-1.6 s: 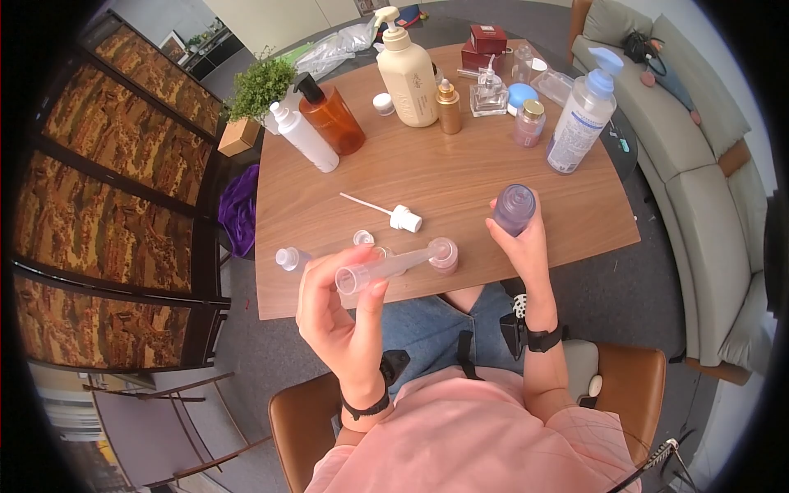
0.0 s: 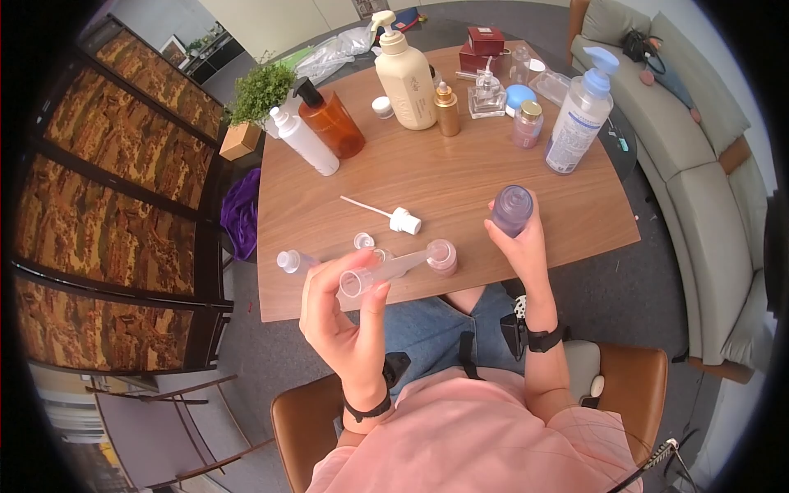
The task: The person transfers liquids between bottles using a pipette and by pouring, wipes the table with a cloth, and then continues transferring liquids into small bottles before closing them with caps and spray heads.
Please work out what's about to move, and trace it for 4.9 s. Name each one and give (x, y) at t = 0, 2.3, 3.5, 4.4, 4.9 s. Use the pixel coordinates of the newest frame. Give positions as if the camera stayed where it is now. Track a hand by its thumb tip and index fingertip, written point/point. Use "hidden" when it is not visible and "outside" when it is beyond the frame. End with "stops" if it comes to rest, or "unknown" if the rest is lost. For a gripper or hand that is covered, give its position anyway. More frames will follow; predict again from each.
clear plastic pipette tube: (383, 271) (359, 255) (369, 256) (378, 254) (378, 254)
left hand: (388, 275)/(359, 255) (365, 252)/(351, 239) (397, 270)/(372, 235) (410, 278)/(372, 229) (387, 291)/(332, 228)

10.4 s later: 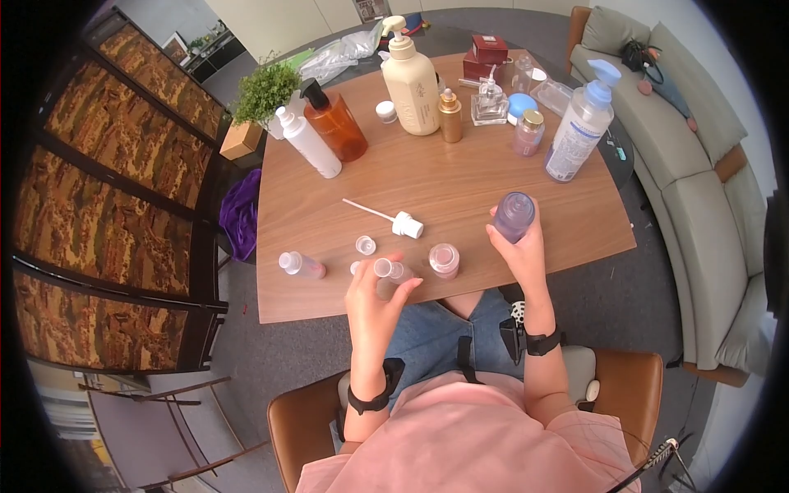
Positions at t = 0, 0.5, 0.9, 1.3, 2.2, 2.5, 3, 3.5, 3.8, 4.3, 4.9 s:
clear plastic pipette tube: (387, 269) (395, 268) (394, 267) (362, 259) (412, 270) (407, 270) (407, 275) (412, 281) stops
left hand: (415, 280)/(397, 257) (424, 275)/(399, 261) (426, 276)/(405, 266) (421, 276)/(398, 265) (433, 275)/(413, 259) stops

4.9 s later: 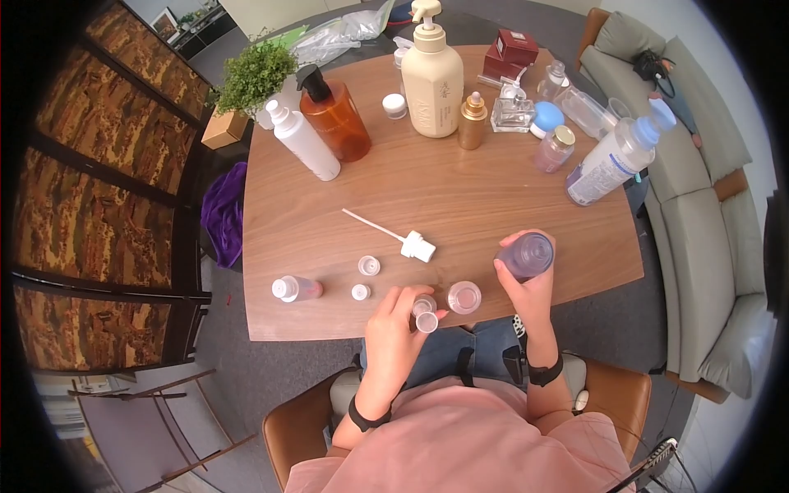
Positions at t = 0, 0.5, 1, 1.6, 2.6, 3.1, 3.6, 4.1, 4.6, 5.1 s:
clear plastic pipette tube: (425, 318) (401, 302) (459, 343) (468, 313) (425, 309) (418, 286) (445, 281) stops
small clear bottle: (423, 307) (419, 312) (415, 321) (438, 354) (424, 359) (413, 348) (419, 342) stops
translucent purple bottle: (525, 256) (522, 257) (546, 290) (493, 366) (523, 339) (558, 293) (550, 280) (542, 277) stops
left hand: (442, 313)/(428, 293) (445, 318)/(417, 295) (424, 321)/(416, 294) (459, 354)/(438, 322) (433, 370)/(415, 314) (423, 355)/(412, 309) (446, 342)/(425, 311) (436, 334)/(424, 306) stops

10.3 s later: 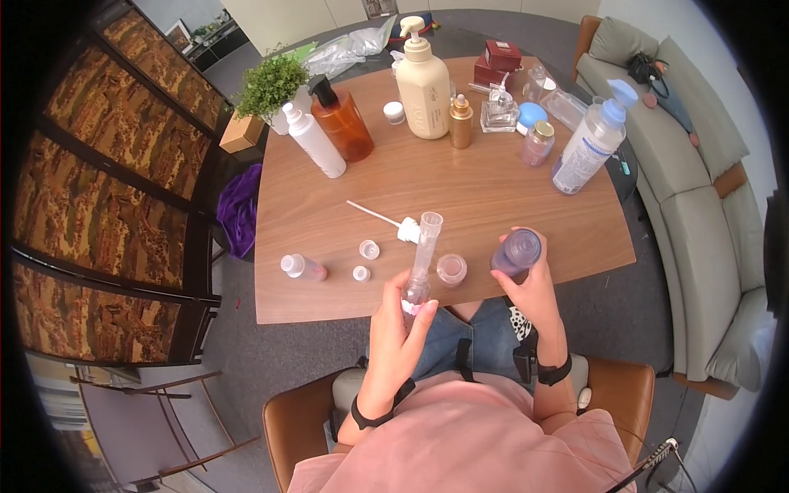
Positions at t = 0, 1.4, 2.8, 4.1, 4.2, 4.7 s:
clear plastic pipette tube: (427, 243) (417, 242) (450, 255) (457, 261) (456, 261) (458, 293)
small clear bottle: (414, 298) (410, 299) (424, 308) (422, 306) (421, 304) (432, 310)
translucent purple bottle: (517, 253) (516, 252) (509, 268) (505, 270) (513, 268) (514, 299)
left hand: (430, 300)/(415, 272) (425, 299)/(411, 270) (442, 312)/(421, 283) (439, 307)/(421, 279) (434, 306)/(418, 277) (446, 316)/(438, 267)
right hand: (494, 273)/(517, 231) (502, 269)/(526, 224) (483, 282)/(504, 243) (481, 284)/(500, 244) (487, 281)/(509, 243) (482, 314)/(510, 269)

